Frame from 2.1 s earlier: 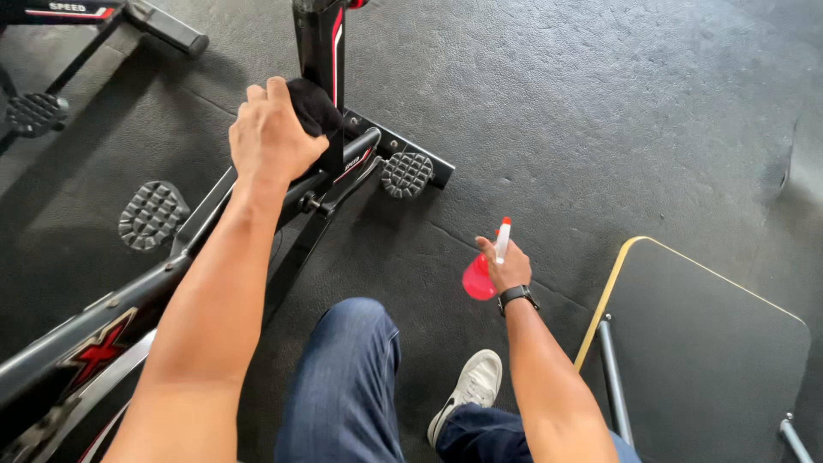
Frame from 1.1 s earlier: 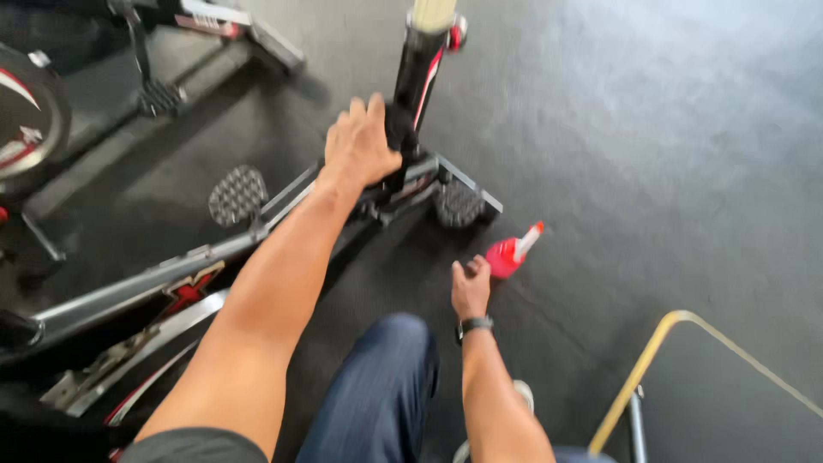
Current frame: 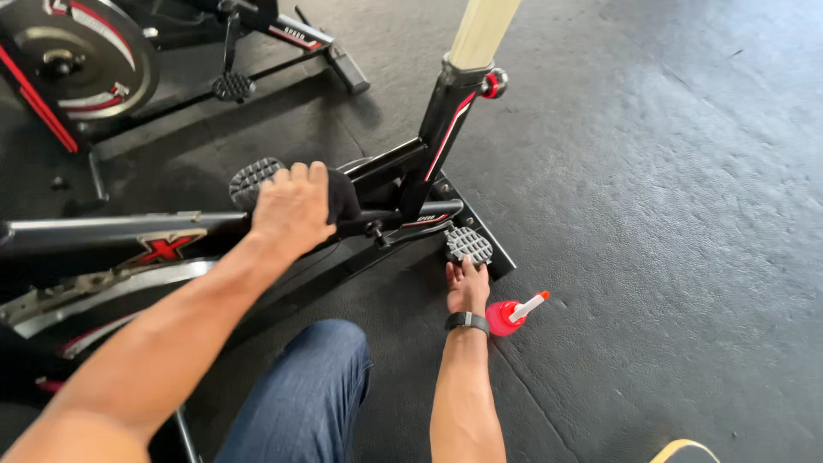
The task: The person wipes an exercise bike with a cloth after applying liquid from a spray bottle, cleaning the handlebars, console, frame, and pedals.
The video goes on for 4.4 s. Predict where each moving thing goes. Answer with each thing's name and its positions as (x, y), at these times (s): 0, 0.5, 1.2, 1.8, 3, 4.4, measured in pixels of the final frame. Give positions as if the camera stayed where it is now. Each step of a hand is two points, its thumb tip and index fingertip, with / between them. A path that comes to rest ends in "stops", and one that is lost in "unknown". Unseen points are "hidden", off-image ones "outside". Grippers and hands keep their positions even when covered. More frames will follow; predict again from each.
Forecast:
black cleaning cloth: (337, 197) (403, 169) (388, 161) (416, 158) (323, 192) (413, 248)
black studded bike pedal: (468, 246) (472, 247) (477, 224) (473, 226) (419, 239) (453, 242)
left hand: (335, 229)/(321, 173) (392, 196)/(388, 136) (375, 194)/(367, 142) (406, 179)/(400, 139) (320, 231)/(320, 165) (412, 278)/(422, 237)
right hand: (467, 255)/(477, 253) (469, 254)/(492, 258) (476, 239)/(500, 243) (471, 240)/(493, 238) (453, 244)/(457, 232) (442, 244)/(486, 233)

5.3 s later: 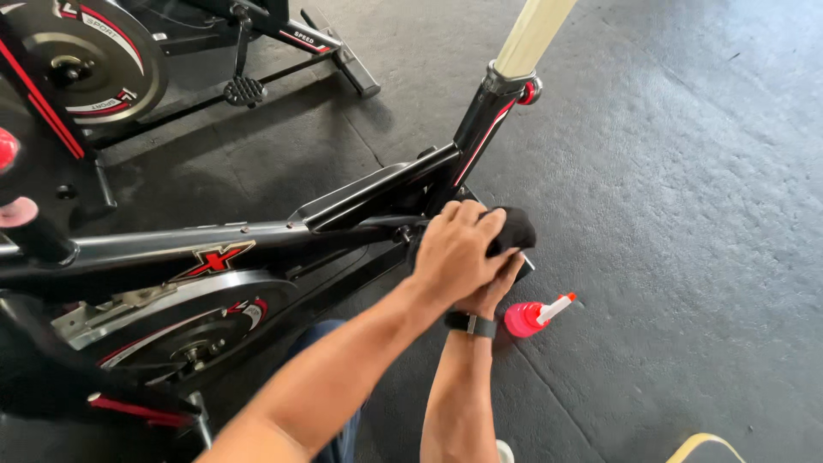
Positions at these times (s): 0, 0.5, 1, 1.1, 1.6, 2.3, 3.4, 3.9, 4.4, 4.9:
black cleaning cloth: (504, 229) (499, 216) (498, 209) (489, 216) (482, 226) (490, 208) (203, 252) (126, 277) (233, 242) (300, 208)
black studded bike pedal: (486, 250) (486, 242) (486, 239) (481, 239) (482, 236) (483, 229) (479, 243) stops
left hand: (509, 247)/(498, 206) (507, 228)/(483, 198) (504, 236)/(498, 181) (486, 248)/(491, 200) (475, 259)/(478, 221) (492, 240)/(491, 203) (232, 284)/(265, 260) (169, 319)/(206, 282) (251, 248)/(272, 230) (308, 234)/(294, 190)
right hand: (516, 230)/(500, 217) (511, 227)/(508, 218) (506, 227)/(506, 212) (508, 224)/(507, 212) (508, 226)/(496, 222) (505, 225)/(500, 217) (518, 224)/(495, 239) (524, 220)/(505, 242) stops

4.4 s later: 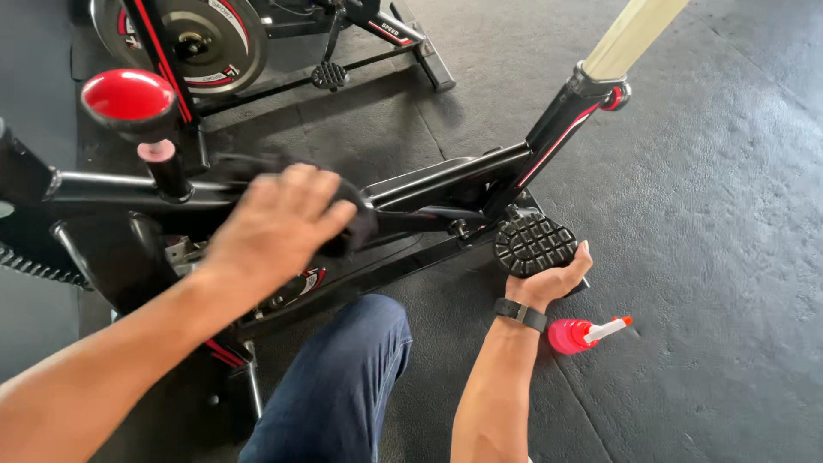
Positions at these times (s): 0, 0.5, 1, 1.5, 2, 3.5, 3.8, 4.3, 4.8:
black cleaning cloth: (309, 208) (367, 189) (327, 169) (377, 197) (352, 200) (436, 210) (367, 211) (397, 203) (367, 203)
black studded bike pedal: (535, 246) (532, 243) (535, 244) (532, 242) (533, 245) (559, 237) (560, 239) stops
left hand: (323, 216)/(343, 204) (371, 215)/(365, 172) (392, 208)/(377, 169) (413, 216)/(417, 204) (372, 225)/(396, 214) (452, 238)/(449, 241) (393, 246)/(407, 238) (420, 239)/(419, 239) (390, 243)/(412, 234)
right hand: (585, 231)/(557, 248) (581, 233)/(558, 250) (584, 226)/(559, 243) (585, 231)/(562, 240) (579, 234)/(575, 223) (587, 220)/(575, 236) (587, 228)/(576, 239) (593, 231)/(583, 237) (553, 255)/(582, 242)

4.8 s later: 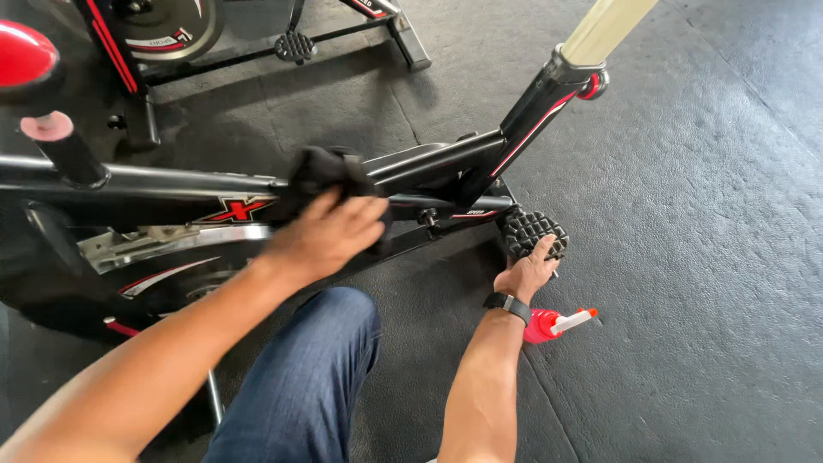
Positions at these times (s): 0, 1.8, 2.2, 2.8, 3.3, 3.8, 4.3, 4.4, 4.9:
black cleaning cloth: (331, 190) (141, 241) (177, 242) (137, 202) (139, 199) (149, 199) (157, 196) (152, 199) (145, 192)
left hand: (355, 234)/(379, 225) (501, 257)/(530, 265) (150, 285)/(175, 250) (169, 258)/(188, 230) (180, 251)/(192, 226) (178, 258)/(196, 224) stops
right hand: (525, 248)/(554, 235) (535, 228)/(559, 248) (515, 297)/(534, 310) (530, 250)/(563, 233) (590, 239)/(581, 244) (600, 246)/(592, 229) (542, 275)/(514, 284) (544, 283)/(519, 291) (592, 258)/(589, 247)

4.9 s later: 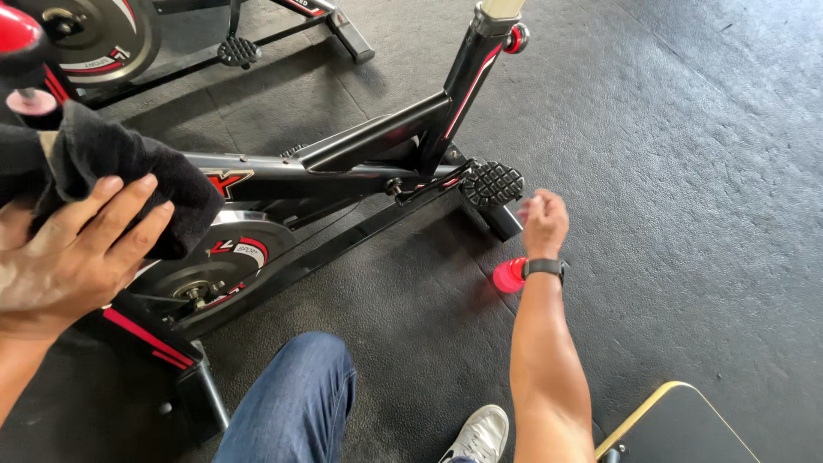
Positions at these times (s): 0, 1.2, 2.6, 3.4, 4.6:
black cleaning cloth: (113, 177) (99, 185) outside (56, 310) outside
left hand: (157, 239)/(166, 203) (144, 236)/(172, 218) (46, 245)/outside (82, 309)/(92, 297) outside
right hand: (539, 199)/(535, 191) (346, 219)/(342, 208) (341, 224)/(344, 208) (246, 212)/(268, 147) (240, 196)/(248, 149)

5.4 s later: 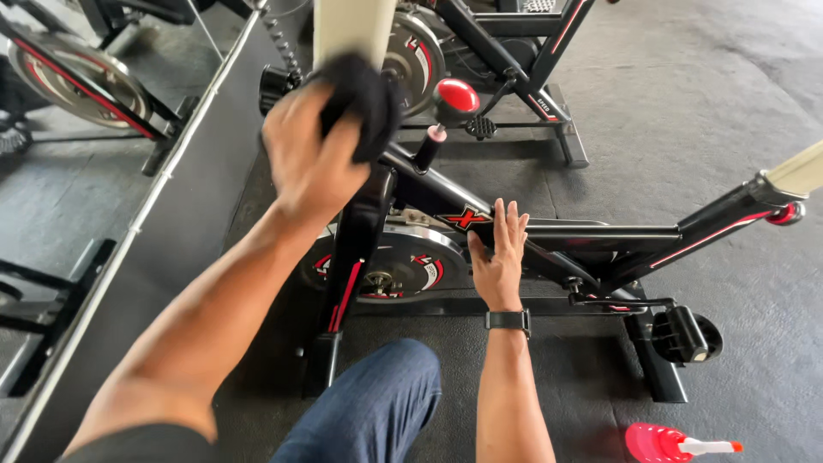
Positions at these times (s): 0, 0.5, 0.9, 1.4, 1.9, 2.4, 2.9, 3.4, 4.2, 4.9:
black cleaning cloth: (350, 105) (384, 177) (439, 193) (484, 221) (441, 207) (448, 195) (516, 251) (517, 252) (372, 173) (378, 176)
left hand: (349, 131)/(356, 124) (391, 198)/(399, 195) (469, 214)/(476, 209) (513, 249)/(505, 245) (461, 241)/(458, 239) (466, 224)/(472, 217) (535, 281)/(538, 272) (544, 278)/(549, 271) (375, 195)/(395, 179) (374, 196)/(368, 191)
right hand: (468, 234)/(499, 199) (466, 253)/(506, 219) (480, 256)/(506, 221) (608, 268)/(600, 253) (686, 283)/(673, 263) (699, 292)/(684, 272) (707, 330)/(690, 310) (747, 359)/(729, 339) (471, 253)/(517, 213) (467, 261)/(509, 219)

